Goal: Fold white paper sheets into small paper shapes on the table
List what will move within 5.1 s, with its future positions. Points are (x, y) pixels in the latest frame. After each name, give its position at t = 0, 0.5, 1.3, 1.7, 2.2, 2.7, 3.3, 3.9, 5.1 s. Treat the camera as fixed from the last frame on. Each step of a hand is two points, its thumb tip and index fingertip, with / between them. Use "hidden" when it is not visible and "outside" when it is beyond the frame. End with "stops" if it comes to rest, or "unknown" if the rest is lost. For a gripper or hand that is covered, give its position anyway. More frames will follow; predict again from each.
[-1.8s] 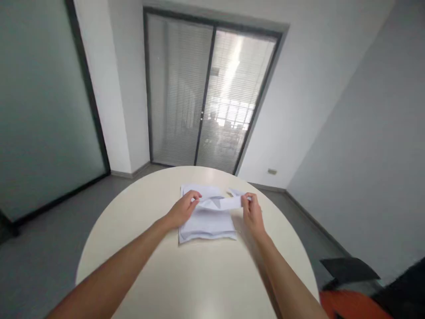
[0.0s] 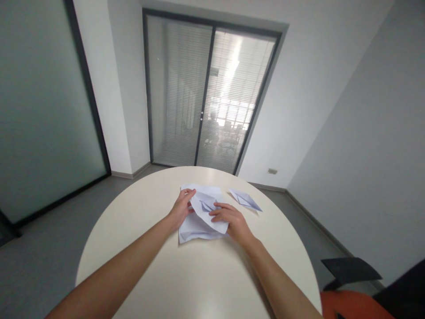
white paper sheet: (208, 212) (205, 217) (204, 221) (205, 222) (206, 220) (208, 215) (213, 216) (201, 213) (207, 206)
stack of white paper: (200, 229) (200, 229) (200, 229) (204, 200) (199, 238) stops
left hand: (196, 191)/(192, 192) (196, 198)/(199, 193) (195, 203)/(199, 205) (193, 206)/(198, 210) (194, 201)/(196, 201) (185, 191)/(185, 192) (195, 190)/(192, 191) (183, 182)/(181, 185) (183, 179)/(181, 183)
right hand: (216, 220)/(211, 223) (216, 215)/(212, 213) (214, 228)/(213, 224) (217, 240)/(215, 230) (220, 234)/(216, 225) (230, 202)/(230, 204) (229, 199)/(233, 196) (216, 219)/(212, 204) (221, 215)/(219, 206)

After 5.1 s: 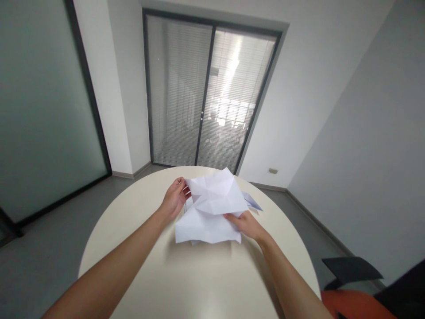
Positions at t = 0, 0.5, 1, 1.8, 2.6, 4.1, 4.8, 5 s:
white paper sheet: (210, 206) (213, 208) (214, 203) (208, 195) (206, 210) (209, 219) stops
white paper sheet: (251, 202) (251, 202) (251, 202) hidden (246, 199) (213, 202) stops
left hand: (186, 178)/(184, 183) (192, 185)/(188, 182) (198, 201)/(201, 196) (182, 181)/(178, 175) (197, 199)/(198, 187) (204, 194)/(205, 196) stops
right hand: (225, 214)/(221, 205) (226, 213)/(224, 205) (230, 208)/(227, 200) (234, 203)/(233, 193) (255, 206)/(254, 207) (228, 207)/(225, 197) (229, 207)/(226, 198) (230, 207)/(228, 200)

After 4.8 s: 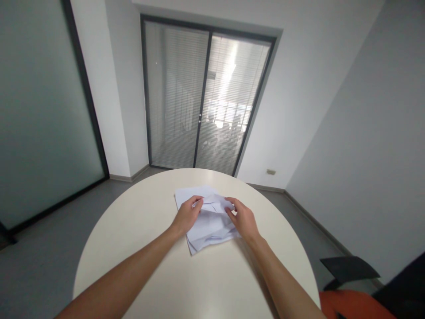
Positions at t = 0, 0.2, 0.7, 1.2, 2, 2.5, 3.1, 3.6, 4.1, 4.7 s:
white paper sheet: (214, 206) (214, 206) (212, 205) (210, 204) (203, 210) (204, 211) (207, 209) (206, 211) (205, 198) (207, 190)
left hand: (204, 200)/(207, 200) (204, 199)/(206, 200) (197, 194)/(198, 197) (192, 194)/(194, 196) unknown
right hand: (228, 209)/(224, 200) (229, 209)/(227, 202) (230, 206)/(229, 206) (231, 204)/(231, 205) (213, 226)/(209, 233) (215, 225)/(209, 207) (217, 223)/(211, 214) (219, 216)/(214, 209) (238, 199)/(239, 195) (241, 197)/(244, 197)

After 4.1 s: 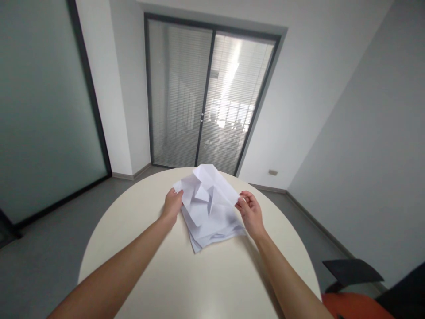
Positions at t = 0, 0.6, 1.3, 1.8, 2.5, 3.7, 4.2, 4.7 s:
white paper sheet: (207, 196) (210, 188) (209, 190) (203, 200) (210, 205) (208, 211) (184, 206) (159, 191)
stack of white paper: (213, 232) (213, 232) (213, 232) (213, 232) (213, 232) (212, 221) (183, 213) (157, 196)
right hand: (240, 198)/(241, 194) (243, 196)/(246, 196) (251, 195)/(254, 195) (238, 198)/(236, 197) (237, 203)/(236, 199) (242, 221)/(234, 214) (218, 226)/(212, 212) (219, 219)/(216, 211)

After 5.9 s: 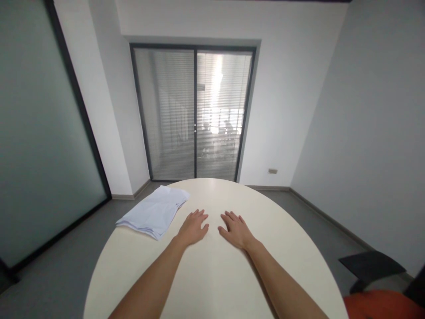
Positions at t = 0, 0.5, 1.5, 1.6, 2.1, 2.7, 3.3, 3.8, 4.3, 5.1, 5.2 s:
white paper sheet: (155, 211) (155, 211) (155, 211) (155, 211) (154, 210) (156, 210) (199, 208) (222, 231) (227, 238) (227, 236) (224, 234)
left hand: (207, 225)/(208, 216) (207, 224)/(208, 215) (208, 225)/(209, 215) (208, 225)/(209, 215) (189, 208)/(187, 200) (184, 211)/(177, 203) (215, 229)/(219, 214) (214, 224)/(215, 219) (217, 234)/(216, 220) (214, 231)/(213, 218) (212, 229)/(211, 217)

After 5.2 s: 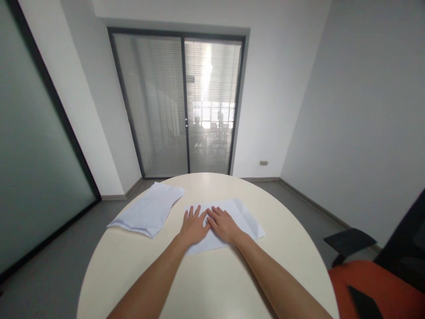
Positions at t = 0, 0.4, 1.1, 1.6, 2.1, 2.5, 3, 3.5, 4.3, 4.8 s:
white paper sheet: (221, 226) (217, 222) (217, 225) (220, 229) (224, 219) (222, 196) (205, 217) (219, 229) (227, 240) (225, 238)
left hand: (209, 222)/(207, 211) (207, 220)/(204, 210) (206, 219)/(204, 213) (208, 223)/(209, 213) (206, 214)/(209, 211) (191, 200)/(194, 196) (190, 205)/(190, 196) (213, 231)/(213, 219) (228, 250)/(232, 230) (227, 246)/(229, 226)
right hand: (210, 218)/(209, 210) (230, 210)/(232, 203) (219, 224)/(216, 211) (235, 212)/(238, 203) (246, 203)/(245, 203) (246, 196)/(245, 194) (231, 229)/(220, 224) (239, 207)/(239, 202) (222, 212)/(219, 205) (229, 212)/(230, 201)

